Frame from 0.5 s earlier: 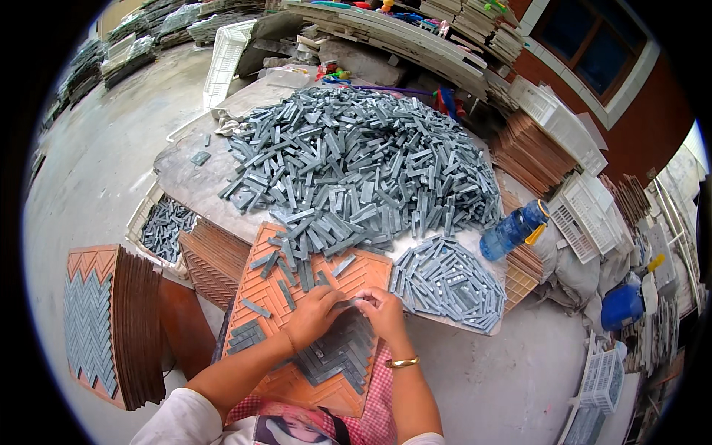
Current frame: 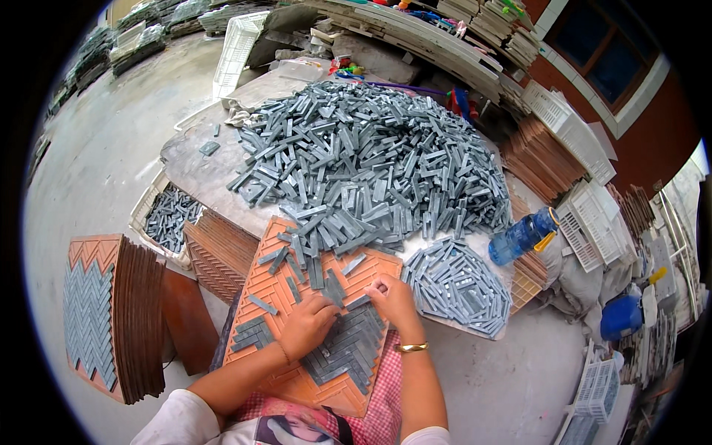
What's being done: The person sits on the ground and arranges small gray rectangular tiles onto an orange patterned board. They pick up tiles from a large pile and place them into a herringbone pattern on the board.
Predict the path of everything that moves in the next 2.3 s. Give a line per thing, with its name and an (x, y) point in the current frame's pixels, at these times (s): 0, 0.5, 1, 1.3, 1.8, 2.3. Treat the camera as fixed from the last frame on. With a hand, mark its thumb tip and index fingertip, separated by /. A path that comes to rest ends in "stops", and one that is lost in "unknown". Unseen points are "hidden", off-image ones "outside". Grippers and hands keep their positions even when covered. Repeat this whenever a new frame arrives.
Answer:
small gray rectangular tile: (354, 265) (354, 265) (362, 272) (366, 291) stops
left hand: (333, 319)/(337, 310) (337, 330)/(343, 319) (335, 338)/(345, 320) (338, 338)/(346, 319) (344, 339)/(350, 313) (356, 337)/(352, 298)
right hand: (366, 290)/(373, 291) (368, 285)/(372, 281) (371, 274)/(368, 268) (373, 287)/(370, 284) (366, 291)/(366, 286) (373, 289)/(374, 288)

